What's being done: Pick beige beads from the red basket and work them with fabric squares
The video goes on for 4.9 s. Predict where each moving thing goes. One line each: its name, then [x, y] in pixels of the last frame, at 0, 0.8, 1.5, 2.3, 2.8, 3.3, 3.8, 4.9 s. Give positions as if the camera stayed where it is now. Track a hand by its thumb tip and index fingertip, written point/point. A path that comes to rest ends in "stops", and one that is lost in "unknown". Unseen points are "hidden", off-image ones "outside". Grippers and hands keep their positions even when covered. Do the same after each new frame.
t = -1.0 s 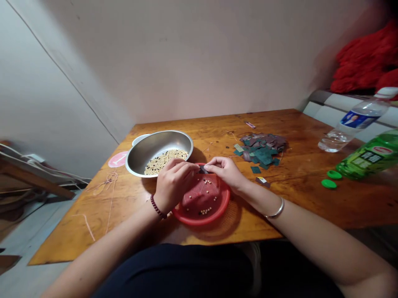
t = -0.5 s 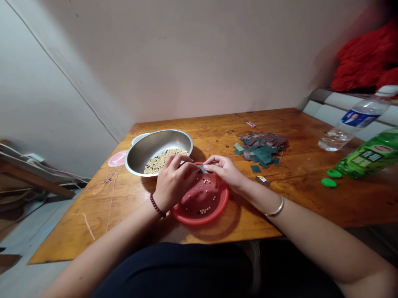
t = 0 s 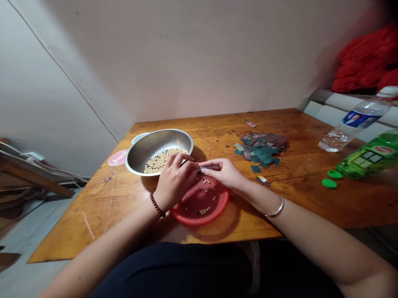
right hand: [202, 171]/[197, 165] [201, 170]/[198, 167] [201, 170]/[201, 170] [202, 167]/[201, 169] [203, 167]/[202, 167] [205, 164]/[203, 163] [204, 165]/[203, 164] [202, 169]/[200, 171]

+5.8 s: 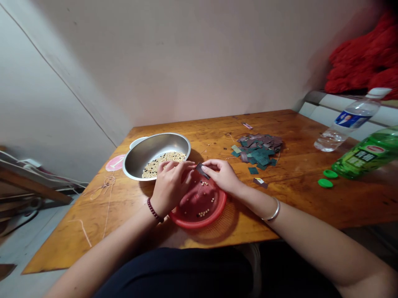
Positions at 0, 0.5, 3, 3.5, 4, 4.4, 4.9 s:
dark gray fabric square: [201, 169] [203, 167] [203, 172] [202, 170] [202, 168] [201, 169] [194, 180]
left hand: [192, 173]/[194, 166] [169, 173]/[166, 156] outside/[260, 279] unknown
right hand: [202, 168]/[200, 168] [205, 165]/[202, 165] [204, 169]/[202, 169] [203, 167]/[200, 168] [203, 164]/[201, 167] [200, 166]/[199, 168] [194, 177]/[194, 180]

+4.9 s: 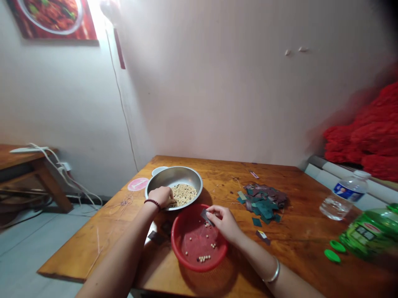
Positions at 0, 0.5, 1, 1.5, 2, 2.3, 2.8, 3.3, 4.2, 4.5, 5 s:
dark gray fabric square: [205, 215] [204, 220] [211, 212] [212, 213] [212, 209] [212, 210] [210, 209] [210, 214] stops
left hand: [173, 202]/[172, 200] [176, 191]/[176, 192] [206, 209]/[208, 207] stops
right hand: [206, 213]/[205, 215] [206, 216]/[205, 219] [210, 208]/[208, 209] [211, 207]/[208, 208] [214, 206]/[212, 206] [214, 206]/[212, 207] [212, 208]/[209, 209] stops

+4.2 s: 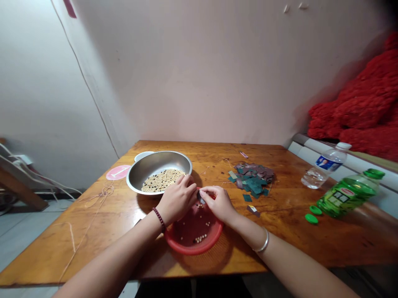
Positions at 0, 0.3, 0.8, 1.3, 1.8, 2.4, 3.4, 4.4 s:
dark gray fabric square: [201, 198] [201, 197] [201, 196] [200, 192] [201, 191] stops

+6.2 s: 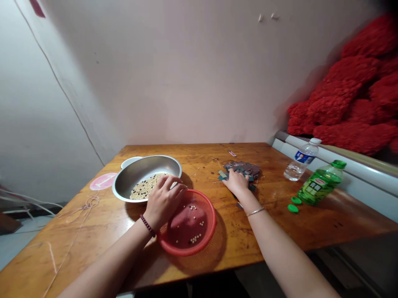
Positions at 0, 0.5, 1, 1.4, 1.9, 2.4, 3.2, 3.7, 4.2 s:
dark purple-brown fabric square: hidden hidden hidden [208, 176] [192, 187] [197, 182] [191, 193] [191, 190] [193, 193]
left hand: [183, 190]/[185, 188] [189, 205]/[182, 208] [189, 211]/[184, 212] [187, 202]/[183, 201] [186, 202]/[183, 203] [187, 199]/[184, 199] [188, 194]/[190, 192] stops
right hand: [224, 180]/[230, 172] [219, 179]/[217, 173] [221, 176]/[218, 175] [212, 170]/[209, 170] [194, 193]/[192, 184] [201, 187]/[197, 181] [193, 196]/[192, 185] [194, 192]/[194, 182] [193, 191]/[193, 183]

